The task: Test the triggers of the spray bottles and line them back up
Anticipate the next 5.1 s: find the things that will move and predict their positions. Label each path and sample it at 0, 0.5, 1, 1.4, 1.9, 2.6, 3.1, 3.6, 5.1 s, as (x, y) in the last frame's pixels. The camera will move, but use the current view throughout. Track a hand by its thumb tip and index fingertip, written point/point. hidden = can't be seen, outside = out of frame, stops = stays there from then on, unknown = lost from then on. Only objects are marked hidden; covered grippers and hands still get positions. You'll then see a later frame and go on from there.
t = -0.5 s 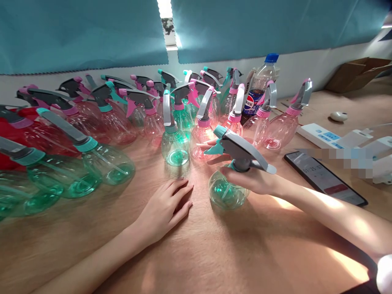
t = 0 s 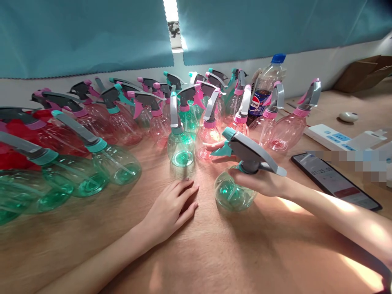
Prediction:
right hand: (231, 172)/(208, 144) (235, 174)/(214, 156) (236, 173)/(230, 169) (233, 175)/(211, 158) (232, 173)/(208, 146) stops

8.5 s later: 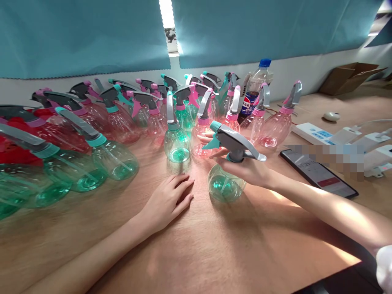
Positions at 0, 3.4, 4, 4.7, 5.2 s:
green spray bottle with teal trigger: (230, 169) (145, 150) (144, 146) stops
green spray bottle with teal trigger: (176, 138) (176, 138) (176, 138) (175, 140) (179, 149)
right hand: (218, 160)/(201, 139) (148, 164)/(149, 139) (174, 160)/(174, 149) (167, 148)/(178, 125) (171, 161)/(183, 137)

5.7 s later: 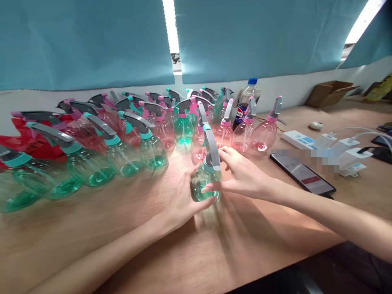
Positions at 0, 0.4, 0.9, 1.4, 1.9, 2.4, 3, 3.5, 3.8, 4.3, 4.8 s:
green spray bottle with teal trigger: (207, 174) (233, 168) (235, 161) (228, 156) (228, 154) stops
left hand: (216, 198)/(202, 167) (238, 198)/(219, 163) (218, 194)/(210, 164) (200, 188)/(201, 168) (199, 187)/(200, 173) stops
right hand: (204, 188)/(208, 162) (217, 159)/(221, 140) (226, 154)/(212, 139) (222, 155)/(217, 149) (226, 158)/(216, 150) (225, 154)/(205, 134) (224, 158)/(207, 139) (223, 155)/(207, 132) (223, 156)/(208, 134) (225, 156)/(207, 138) (227, 154)/(220, 149)

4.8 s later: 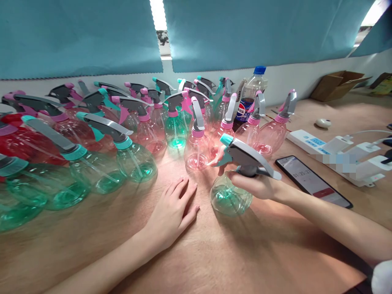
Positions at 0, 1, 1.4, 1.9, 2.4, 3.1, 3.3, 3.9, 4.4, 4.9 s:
right hand: (232, 175)/(223, 168) (224, 181)/(205, 161) (226, 179)/(206, 158) (230, 179)/(206, 159) (228, 179)/(204, 157) (234, 179)/(214, 178) (233, 176)/(228, 177) (232, 180)/(214, 171) (228, 178)/(204, 158) (227, 177)/(210, 165)

